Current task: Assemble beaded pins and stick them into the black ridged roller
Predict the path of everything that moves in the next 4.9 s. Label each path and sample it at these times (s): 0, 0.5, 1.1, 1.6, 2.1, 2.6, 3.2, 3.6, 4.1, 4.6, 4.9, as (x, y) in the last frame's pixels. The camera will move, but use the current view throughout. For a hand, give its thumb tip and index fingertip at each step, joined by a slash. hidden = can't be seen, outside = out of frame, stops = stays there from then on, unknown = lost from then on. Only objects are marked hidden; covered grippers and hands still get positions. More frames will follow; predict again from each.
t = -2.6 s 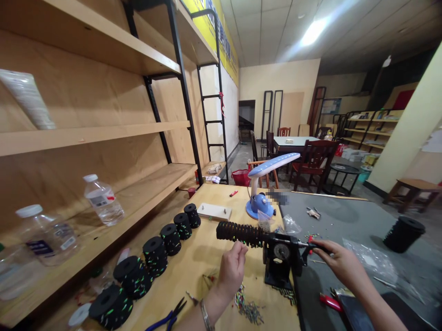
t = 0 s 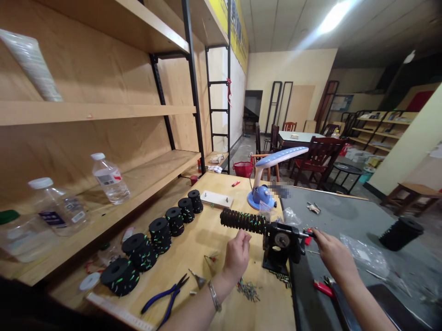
black winder crank handle: (315, 235) (313, 236) (312, 238) (306, 235) stops
tiny metal pin: hidden hidden hidden hidden hidden (258, 271) (252, 232) (251, 231) (250, 231) (250, 230) (255, 230)
right hand: (322, 241)/(310, 231) (317, 239)/(308, 232) (313, 238)/(306, 233) (262, 278)/(261, 282) (247, 268)/(243, 270) (252, 264)/(249, 269) (254, 233)/(252, 234) (253, 231)/(252, 232) (253, 229)/(252, 231) (253, 228)/(253, 229) (258, 229)/(256, 226)

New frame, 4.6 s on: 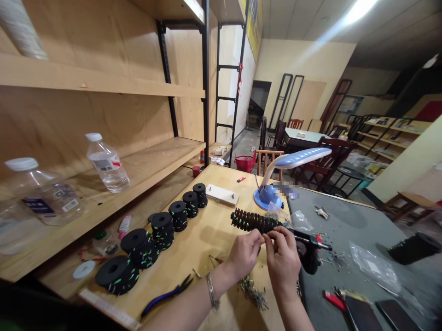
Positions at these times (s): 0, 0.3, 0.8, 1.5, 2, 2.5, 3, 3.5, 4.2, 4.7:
left hand: (262, 238)/(260, 249) (266, 241)/(265, 253) (260, 240)/(262, 252) (256, 247)/(257, 260) (258, 243)/(257, 244) (258, 251)/(257, 261) (248, 246)/(248, 260) (261, 241)/(258, 244) (258, 249)/(257, 266) (251, 280)/(251, 303)
right hand: (269, 235)/(267, 235) (275, 236)/(271, 232) (269, 236)/(273, 222) (270, 233)/(275, 218) (273, 240)/(275, 223) (271, 253)/(269, 241) (254, 233)/(253, 244) (269, 248)/(266, 254) (256, 238)/(254, 239) (253, 271)/(249, 271)

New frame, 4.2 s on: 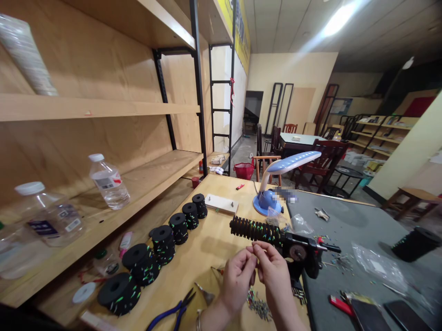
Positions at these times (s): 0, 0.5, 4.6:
left hand: (257, 254)/(257, 272) (251, 287)/(252, 310) (237, 266)/(235, 265)
right hand: (254, 244)/(253, 245) (252, 277)/(250, 278) unknown

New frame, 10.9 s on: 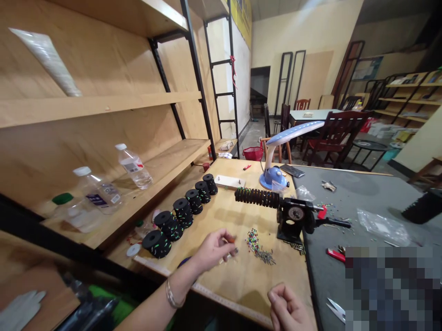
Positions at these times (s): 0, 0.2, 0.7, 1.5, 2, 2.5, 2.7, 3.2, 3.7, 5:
wire pin bunch with orange beads: (227, 241) (245, 284) (256, 303) (254, 307) (251, 312) (251, 313) (251, 312) (253, 319) (253, 318) (230, 276)
left hand: (235, 246)/(234, 245) (254, 289)/(247, 286) (266, 308)/(254, 310) (266, 313)/(258, 302) (263, 314)/(257, 319) (263, 314)/(257, 320) (264, 313)/(257, 320) (259, 323)/(258, 328) outside/(260, 325) (240, 278)/(238, 280)

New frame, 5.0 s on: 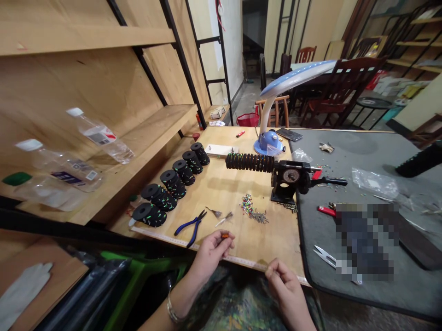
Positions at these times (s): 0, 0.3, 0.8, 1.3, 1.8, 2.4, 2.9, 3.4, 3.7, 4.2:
wire pin bunch with orange beads: (226, 236) (238, 260) (237, 257) (224, 215) (222, 196) stops
wire pin bunch with white stem: (224, 220) (224, 220) (224, 220) (226, 218) (228, 216) (247, 257) (254, 261) (257, 260) (255, 258) (255, 265)
left hand: (235, 238)/(234, 239) (255, 267)/(253, 261) (251, 257)/(252, 264) (233, 219)/(233, 216) (229, 215)/(229, 212) (254, 247)/(246, 251) (263, 257)/(253, 259) (264, 257)/(255, 253) (263, 256)/(257, 257) (263, 256)/(255, 258)
right hand: (266, 266)/(269, 278) (262, 266)/(265, 277) (254, 265)/(252, 251) (255, 252)/(259, 264) (263, 250)/(263, 260) (262, 251)/(262, 259) (257, 251)/(258, 258) (262, 250)/(261, 258) (262, 251)/(261, 259) (262, 253)/(262, 263)

